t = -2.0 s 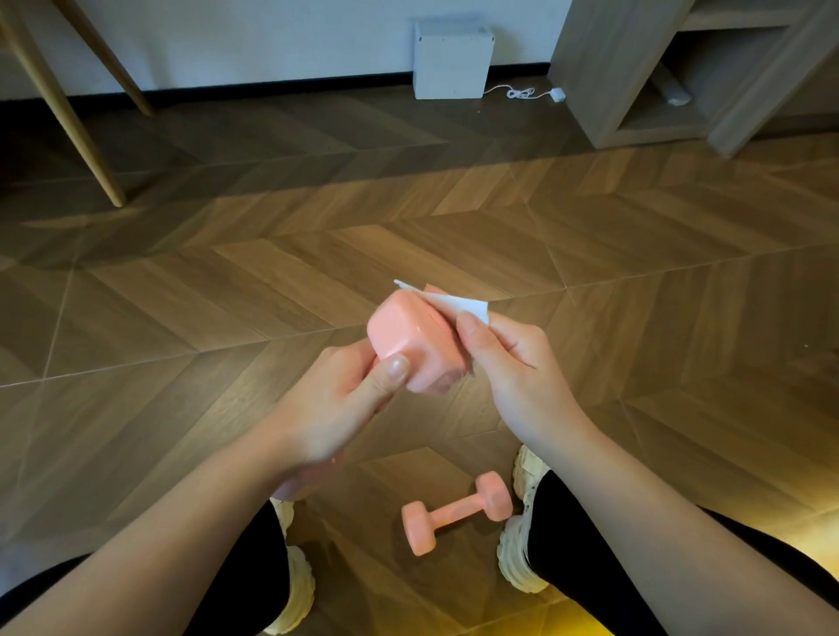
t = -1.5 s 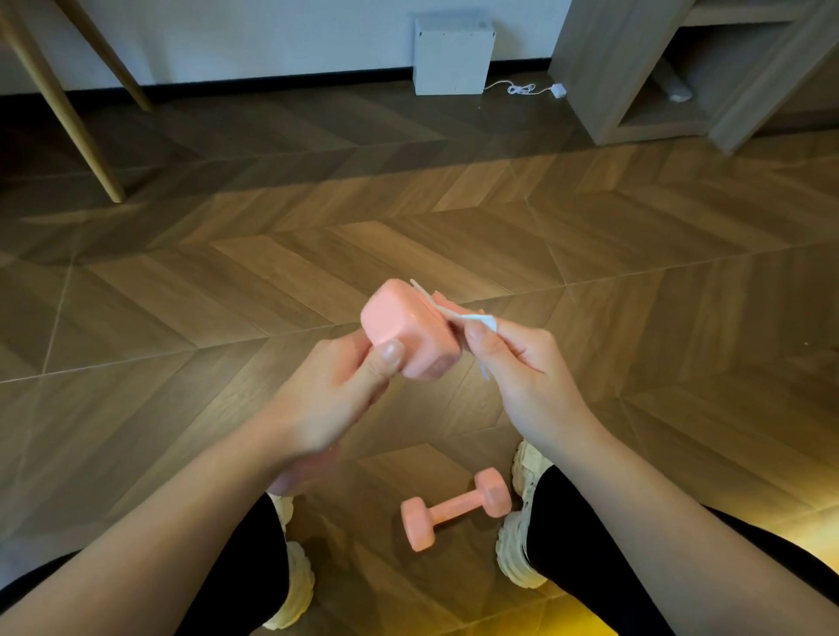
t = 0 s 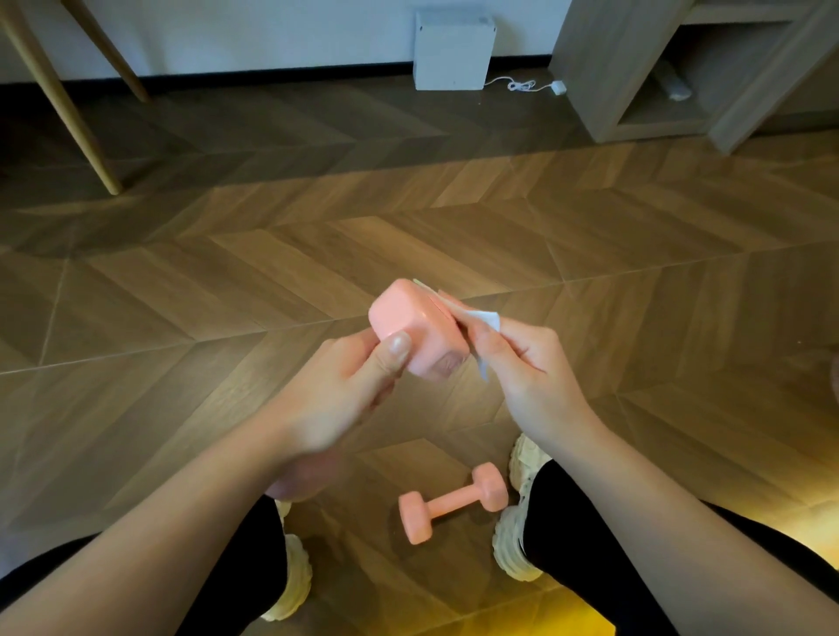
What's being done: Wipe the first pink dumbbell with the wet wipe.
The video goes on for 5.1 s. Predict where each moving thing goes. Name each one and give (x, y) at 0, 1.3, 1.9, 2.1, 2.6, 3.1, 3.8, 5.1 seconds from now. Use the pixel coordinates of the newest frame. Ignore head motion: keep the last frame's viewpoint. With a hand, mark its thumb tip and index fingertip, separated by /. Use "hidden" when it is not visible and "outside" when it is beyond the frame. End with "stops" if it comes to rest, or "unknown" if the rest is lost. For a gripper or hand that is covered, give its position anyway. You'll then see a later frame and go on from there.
pink dumbbell: (383, 361) (380, 385) (370, 373) (347, 369) (357, 380) (326, 319) (288, 306) (304, 321)
white wet wipe: (478, 320) (439, 313) (468, 318) (438, 308) (465, 347) (464, 328) (379, 341) (388, 354)
left hand: (410, 333)/(406, 386) (421, 331)/(400, 392) (415, 346)/(401, 380) (432, 384)/(397, 366) (434, 385)/(395, 356) (335, 260)/(342, 283) (296, 254)/(281, 285) (320, 272)/(300, 299)
right hand: (472, 320)/(440, 324) (457, 321)/(422, 308) (461, 315)/(428, 327) (435, 316)/(408, 340) (419, 361)/(423, 370) (425, 321)/(408, 327) (379, 319)/(401, 257) (347, 370)/(358, 338)

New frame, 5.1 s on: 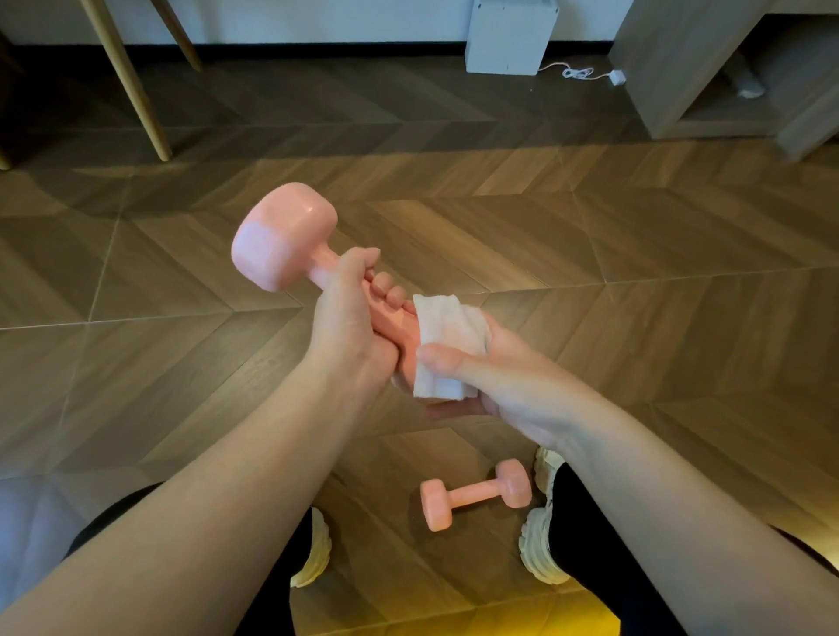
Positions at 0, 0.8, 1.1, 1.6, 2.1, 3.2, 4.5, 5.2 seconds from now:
white wet wipe: (448, 341) (467, 324) (448, 335) (454, 331) (474, 324) (477, 330) (477, 331) (448, 339)
left hand: (383, 251)/(363, 277) (387, 248)/(367, 270) (380, 250)/(362, 273) (379, 245)/(359, 273) (387, 250)/(368, 277) (376, 239)/(364, 268) (381, 237)/(365, 265) (369, 240)/(355, 265)
right hand: (411, 353)/(415, 321) (435, 331)/(417, 327) (422, 354)/(415, 324) (419, 341)/(414, 324) (440, 309)/(416, 329) (450, 308)/(417, 322) (445, 335)/(410, 332) (413, 349)/(417, 322)

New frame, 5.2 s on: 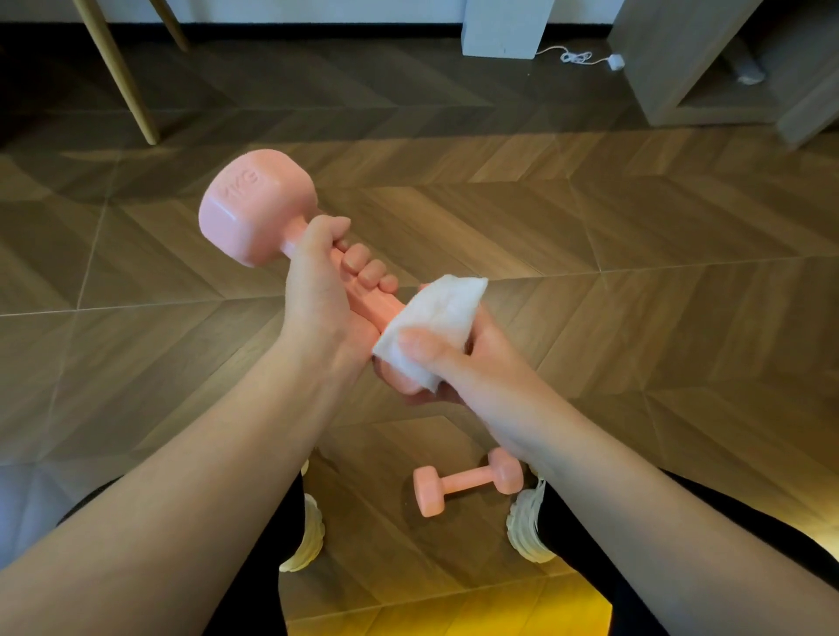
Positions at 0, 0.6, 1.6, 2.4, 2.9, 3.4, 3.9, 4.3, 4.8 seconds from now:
white wet wipe: (434, 324) (451, 311) (465, 315) (452, 316) (451, 309) (438, 322) (434, 322) (438, 321) (446, 318)
right hand: (398, 334)/(403, 307) (423, 303)/(416, 285) (425, 319)/(400, 311) (412, 307)/(401, 310) (410, 310)/(407, 299) (399, 329)/(405, 302) (396, 328)/(401, 305) (400, 348)/(407, 298) (408, 333)/(406, 297)

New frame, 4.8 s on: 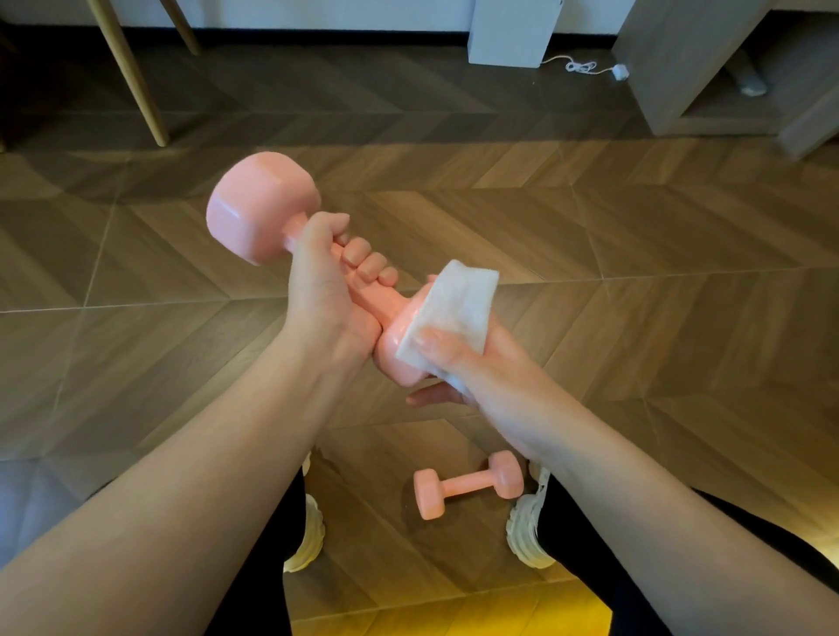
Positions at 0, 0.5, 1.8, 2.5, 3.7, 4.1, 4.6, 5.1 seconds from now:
pink dumbbell: (343, 273) (344, 272) (355, 274) (353, 280) (353, 271) (354, 273) (364, 271) (350, 277)
white wet wipe: (451, 320) (447, 318) (467, 316) (434, 329) (461, 313) (458, 313) (460, 318) (446, 319)
left hand: (354, 220)/(339, 245) (354, 219)/(339, 244) (370, 224)/(355, 246) (365, 231)/(350, 253) (366, 217)/(352, 244) (369, 223)/(354, 247) (385, 211)/(366, 242) (367, 220)/(354, 249)
right hand: (414, 334)/(412, 299) (408, 342)/(411, 295) (444, 289)/(413, 312) (392, 347)/(417, 302) (429, 292)/(410, 305) (421, 297)/(416, 302) (429, 300)/(408, 313) (412, 320)/(416, 303)

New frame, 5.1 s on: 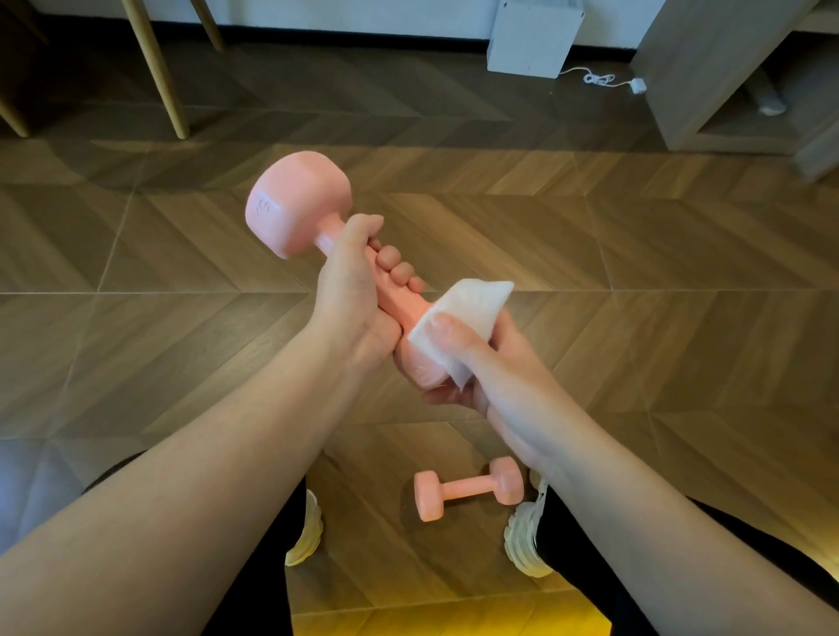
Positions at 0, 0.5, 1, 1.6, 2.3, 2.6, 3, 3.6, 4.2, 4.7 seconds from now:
pink dumbbell: (368, 274) (384, 272) (389, 264) (376, 270) (401, 275) (391, 280) (402, 289) (405, 279) (395, 274) (406, 283)
white wet wipe: (461, 320) (476, 321) (487, 314) (491, 331) (475, 339) (463, 337) (459, 347) (459, 339) (450, 342) (443, 335)
left hand: (388, 219)/(374, 246) (407, 225)/(388, 247) (412, 210)/(397, 235) (395, 218)/(376, 243) (429, 230)/(408, 252) (420, 236)/(395, 254) (437, 249)/(410, 266) (447, 235)/(417, 265) (426, 213)/(407, 240) (439, 224)/(418, 251)
right hand: (430, 318)/(431, 302) (448, 300)/(428, 309) (476, 296)/(424, 315) (466, 313)/(427, 318) (466, 301)/(527, 262) (480, 360)/(447, 315) (434, 406)/(446, 342) (432, 398)/(444, 332) (425, 395)/(444, 333) (429, 410)/(436, 344)

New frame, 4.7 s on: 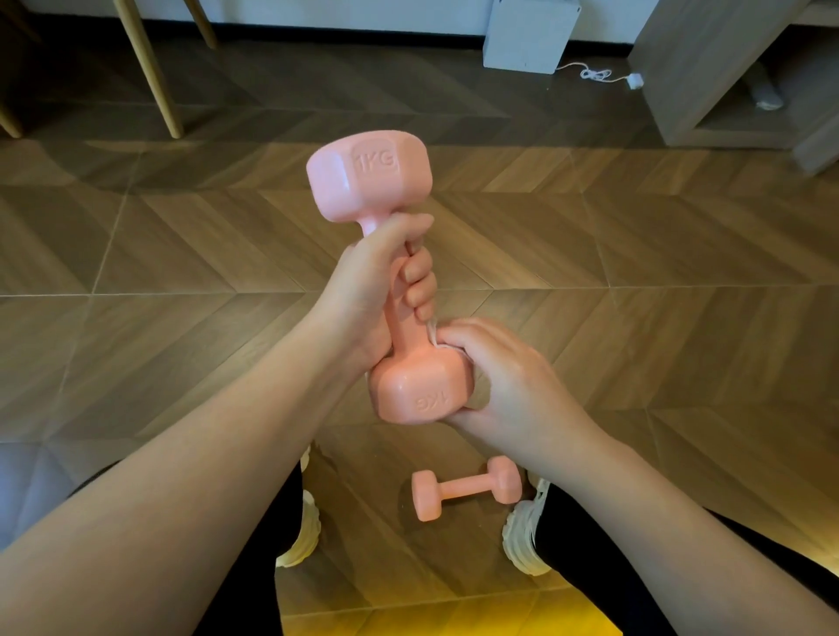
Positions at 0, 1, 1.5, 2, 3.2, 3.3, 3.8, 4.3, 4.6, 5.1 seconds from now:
pink dumbbell: (397, 283) (395, 285) (399, 287) (406, 285) (408, 269) (403, 271) (407, 283) (401, 282) (405, 279) (404, 290)
white wet wipe: (435, 336) (451, 351) (445, 351) (458, 355) (464, 331) (450, 330) (454, 347) (443, 346) (442, 342) (459, 367)
left hand: (430, 223)/(408, 251) (429, 229)/(406, 248) (437, 230)/(408, 255) (439, 227)/(427, 241) (448, 208)/(432, 239) (440, 205)/(422, 237) (448, 226)/(429, 246) (443, 228)/(417, 252) (447, 225)/(423, 247) (446, 240)/(432, 259)
right hand: (421, 411)/(429, 345) (422, 408)/(437, 348) (424, 410)/(424, 349) (419, 405)/(433, 345) (439, 383)/(454, 332) (431, 392)/(440, 333) (429, 402)/(446, 343) (424, 411)/(425, 342) (432, 405)/(424, 335) (427, 402)/(437, 353)

